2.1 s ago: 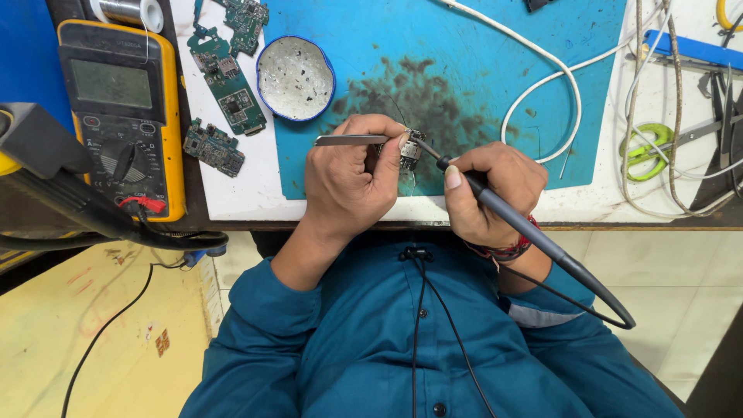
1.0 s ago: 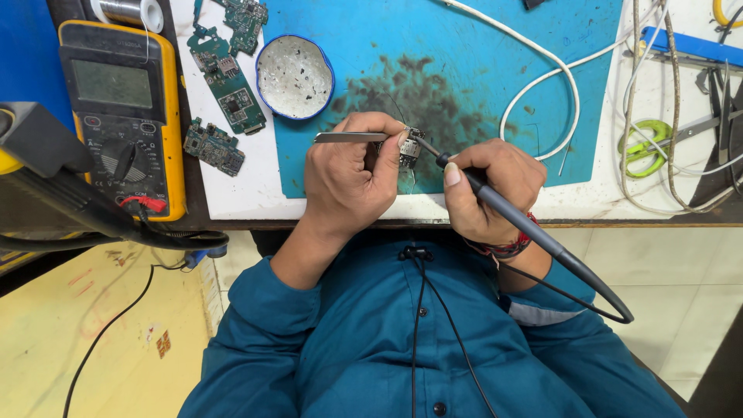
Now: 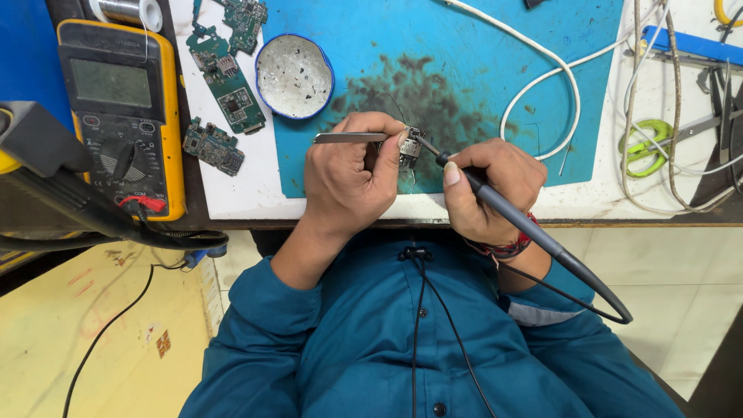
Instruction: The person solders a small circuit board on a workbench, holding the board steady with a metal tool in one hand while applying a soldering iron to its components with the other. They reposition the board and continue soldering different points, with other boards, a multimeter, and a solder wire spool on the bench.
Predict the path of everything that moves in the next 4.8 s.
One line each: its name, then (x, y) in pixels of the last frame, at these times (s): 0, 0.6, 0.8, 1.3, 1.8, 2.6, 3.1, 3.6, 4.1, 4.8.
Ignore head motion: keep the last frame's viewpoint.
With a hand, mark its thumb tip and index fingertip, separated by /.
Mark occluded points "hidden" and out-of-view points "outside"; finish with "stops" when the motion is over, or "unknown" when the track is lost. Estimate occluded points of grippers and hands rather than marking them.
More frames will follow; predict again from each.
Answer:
grey soldering iron: (499, 203) (499, 202) (499, 202) (499, 203) (499, 203) (499, 203) (501, 205) (501, 206) (500, 208) (455, 210)
metal tweezers: (359, 137) (358, 137) (358, 136) (357, 136) (357, 136) (357, 136) (358, 136) (358, 136) (358, 138) (312, 141)
left hand: (401, 132)/(396, 130) (401, 131)/(395, 130) (401, 131)/(395, 130) (401, 131)/(395, 130) (401, 132)/(394, 131) (401, 132)/(394, 131) (401, 132)/(395, 131) (402, 131)/(396, 132) (402, 132)/(395, 133) (372, 132)/(363, 123)
right hand: (452, 162)/(460, 164) (451, 161)/(460, 164) (451, 160)/(460, 164) (450, 162)/(460, 164) (450, 162)/(458, 164) (450, 162)/(459, 165) (451, 162)/(460, 166) (451, 164)/(461, 168) (450, 165)/(459, 168) (424, 172)/(434, 135)

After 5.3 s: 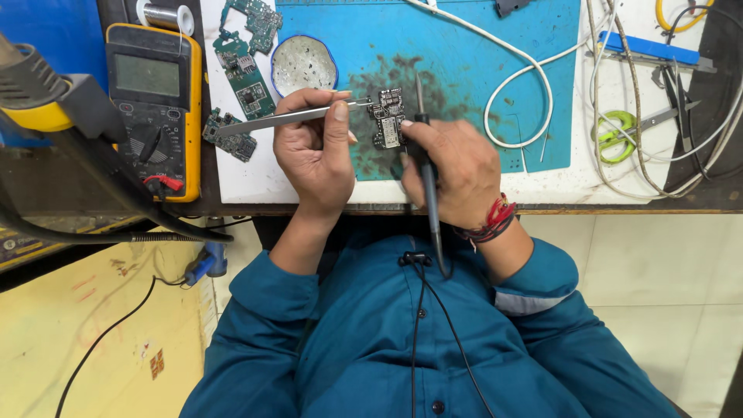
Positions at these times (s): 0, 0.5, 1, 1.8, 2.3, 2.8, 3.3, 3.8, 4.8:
grey soldering iron: (428, 180) (415, 158) (472, 181) (465, 187) (464, 188) (462, 181) (467, 186) stops
metal tweezers: (295, 117) (297, 129) (331, 134) (342, 131) (342, 131) (335, 133) (342, 133) (347, 136) (350, 139)
small black circuit board with silver shields: (388, 118) (389, 111) (386, 106) (387, 101) (387, 102) (387, 104) (390, 106) stops
left hand: (340, 107)/(327, 96) (347, 127)/(335, 114) (372, 128)/(366, 122) (379, 122)/(371, 118) (379, 124)/(371, 118) (377, 124)/(369, 120) (378, 127)/(372, 124) (385, 128)/(377, 122) (388, 132)/(379, 127)
right hand: (405, 159)/(406, 119) (385, 139)/(409, 84) (432, 148)/(439, 137) (420, 157)/(427, 148) (419, 158)/(427, 149) (422, 151)/(435, 135) (423, 154)/(434, 149) (429, 152)/(438, 154) (424, 156)/(434, 157)

